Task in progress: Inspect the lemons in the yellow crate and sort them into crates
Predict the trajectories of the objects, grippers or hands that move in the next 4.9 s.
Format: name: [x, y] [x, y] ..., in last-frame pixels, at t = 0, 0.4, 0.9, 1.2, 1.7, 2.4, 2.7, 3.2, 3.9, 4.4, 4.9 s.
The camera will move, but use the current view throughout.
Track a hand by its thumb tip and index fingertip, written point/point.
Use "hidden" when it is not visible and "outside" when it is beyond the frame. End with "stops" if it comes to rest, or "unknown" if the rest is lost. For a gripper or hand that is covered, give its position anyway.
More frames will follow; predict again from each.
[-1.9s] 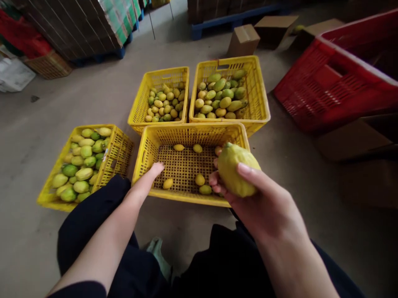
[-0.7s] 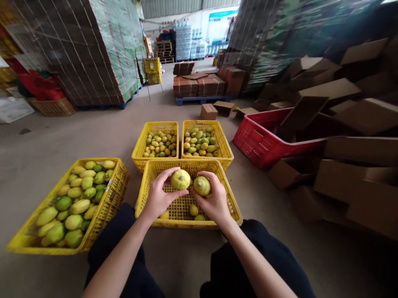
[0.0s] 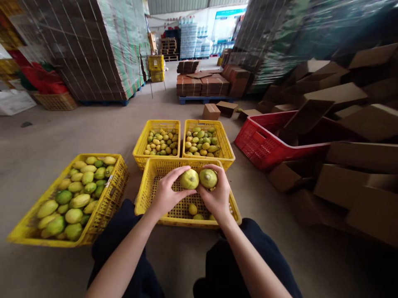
large oblong bumpy lemon: [208, 178] [196, 185] [198, 184] [206, 173] [206, 171] [204, 173] [202, 180] [200, 182] [199, 190] stops
round yellow-green lemon: [190, 179] [178, 182] [182, 181] [186, 174] [187, 174] [187, 175] [185, 179] [177, 178] [173, 184] [163, 181] [167, 181]
left hand: [196, 191]/[190, 169] [174, 167]/[184, 178] [175, 169]/[185, 183] [191, 180]/[185, 167] [192, 184]/[184, 164] [185, 177]/[185, 164] [183, 174]/[187, 169] [172, 169]/[179, 168] [169, 176]/[173, 173] [160, 172]/[164, 171] [163, 175]/[166, 173]
right hand: [200, 182]/[205, 169] [198, 181]/[195, 171] [198, 174]/[194, 180] [202, 174]/[206, 163] [199, 179]/[205, 162] [199, 174]/[204, 169] [198, 174]/[200, 175] [203, 168]/[198, 173] [199, 179]/[195, 180] [196, 184]/[193, 183] unknown

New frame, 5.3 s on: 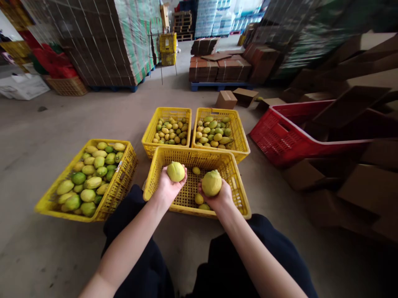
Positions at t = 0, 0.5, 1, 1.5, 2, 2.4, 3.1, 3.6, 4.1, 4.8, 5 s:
round yellow-green lemon: [176, 172] [175, 170] [178, 169] [178, 170] [181, 173] [183, 172] [180, 177] [190, 184] [191, 181] [195, 174] [197, 175]
left hand: [172, 164]/[177, 163] [171, 164]/[178, 163] [175, 163]/[182, 164] [177, 159]/[181, 162] [177, 165]/[182, 166] [180, 160]/[183, 164] [179, 164]/[186, 166] [182, 169]/[198, 178] [184, 166]/[200, 170] [191, 167]/[200, 168] [193, 168]/[199, 170]

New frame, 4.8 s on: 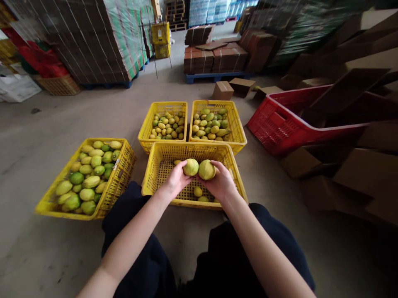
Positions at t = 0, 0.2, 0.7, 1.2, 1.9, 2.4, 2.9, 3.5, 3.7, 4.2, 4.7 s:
large oblong bumpy lemon: [206, 170] [208, 170] [208, 169] [208, 170] [206, 167] [205, 161] [206, 159] [205, 159] [202, 161] [202, 162] [199, 168]
round yellow-green lemon: [191, 167] [193, 168] [192, 169] [190, 168] [191, 165] [189, 159] [190, 158] [185, 159] [184, 160] [185, 164] [177, 166]
left hand: [186, 161]/[195, 161] [188, 161]/[195, 163] [190, 159]/[197, 168] [187, 155]/[199, 174] [190, 156]/[193, 159] [196, 165]/[189, 148] [198, 165]/[192, 148] [185, 155]/[185, 152] [195, 161]/[186, 155] [182, 153]/[187, 156] [174, 156]/[181, 159]
right hand: [210, 162]/[208, 162] [210, 162]/[207, 163] [210, 161]/[204, 163] [209, 161]/[200, 168] [209, 160]/[200, 168] [197, 167]/[204, 156] [200, 166]/[206, 152] [203, 162]/[206, 155] [202, 162]/[201, 157] [198, 162]/[200, 159] [201, 157]/[200, 162]

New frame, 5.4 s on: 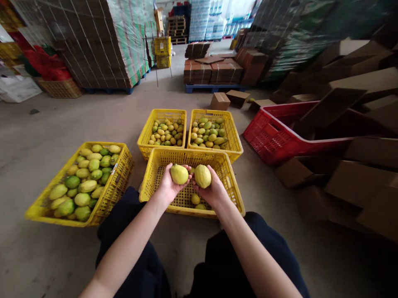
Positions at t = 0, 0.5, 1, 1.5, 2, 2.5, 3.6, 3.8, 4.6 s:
large oblong bumpy lemon: [203, 176] [204, 178] [204, 180] [204, 182] [203, 177] [188, 168] [176, 177] [177, 177] [179, 173]
round yellow-green lemon: [179, 175] [182, 172] [182, 177] [182, 180] [180, 180] [181, 183] [195, 178] [196, 179] [193, 176]
left hand: [174, 164]/[185, 165] [179, 161]/[189, 162] [183, 163]/[191, 168] [184, 165]/[189, 170] [182, 168]/[188, 163] [180, 167]/[183, 169] [169, 163]/[185, 169] [169, 165]/[188, 169] [174, 165]/[179, 163]

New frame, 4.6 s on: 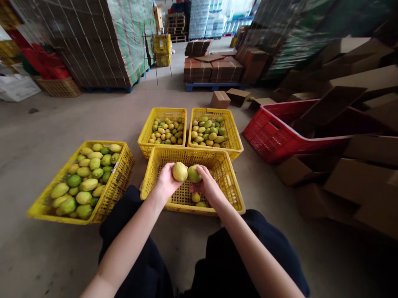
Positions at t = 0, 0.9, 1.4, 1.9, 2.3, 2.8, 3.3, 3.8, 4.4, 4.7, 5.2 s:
large oblong bumpy lemon: [180, 171] [178, 174] [182, 183] [181, 190] [191, 175] [192, 175] [201, 173] [201, 175] [199, 163] [200, 162] [203, 165]
round yellow-green lemon: [195, 174] [195, 172] [187, 171] [180, 169] [174, 169] [176, 170] [185, 167] [186, 168] [183, 162] [183, 160] [187, 163]
left hand: [175, 163]/[181, 161] [176, 156]/[182, 162] [183, 166]/[196, 163] [174, 156]/[179, 159] [164, 154]/[178, 160] [166, 156]/[181, 163] [181, 160]/[189, 160] [184, 159]/[190, 168] [192, 170]/[182, 155] [188, 165]/[183, 152] [181, 159]/[180, 159]
right hand: [196, 165]/[193, 168] [189, 176]/[195, 160] [179, 186]/[181, 169] [178, 195]/[177, 180] [185, 182]/[194, 165] [189, 180]/[193, 166] [198, 163]/[198, 165] [200, 165]/[198, 170] [193, 170]/[202, 157] [199, 168]/[203, 154] [200, 165]/[200, 160]

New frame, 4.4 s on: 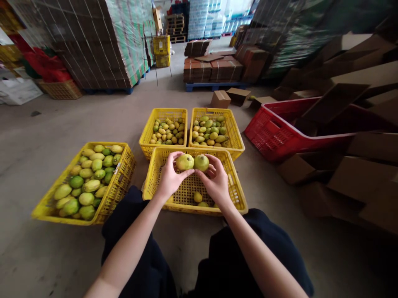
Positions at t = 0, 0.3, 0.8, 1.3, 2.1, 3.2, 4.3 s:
large oblong bumpy lemon: [201, 163] [202, 162] [205, 165] [206, 172] [210, 170] [207, 169] [202, 181]
round yellow-green lemon: [185, 162] [185, 160] [189, 163] [189, 169] [180, 167] [183, 166] [162, 169]
left hand: [194, 170]/[184, 155] [191, 165]/[185, 152] [183, 159]/[182, 159] [191, 163]/[193, 160] [176, 158]/[178, 153] [177, 159]/[180, 152] [160, 162]/[166, 158]
right hand: [195, 170]/[204, 157] [201, 168]/[205, 154] [203, 165]/[202, 160] [202, 164]/[205, 169] [216, 159]/[211, 153] [215, 160]/[209, 154] [206, 174]/[200, 167]

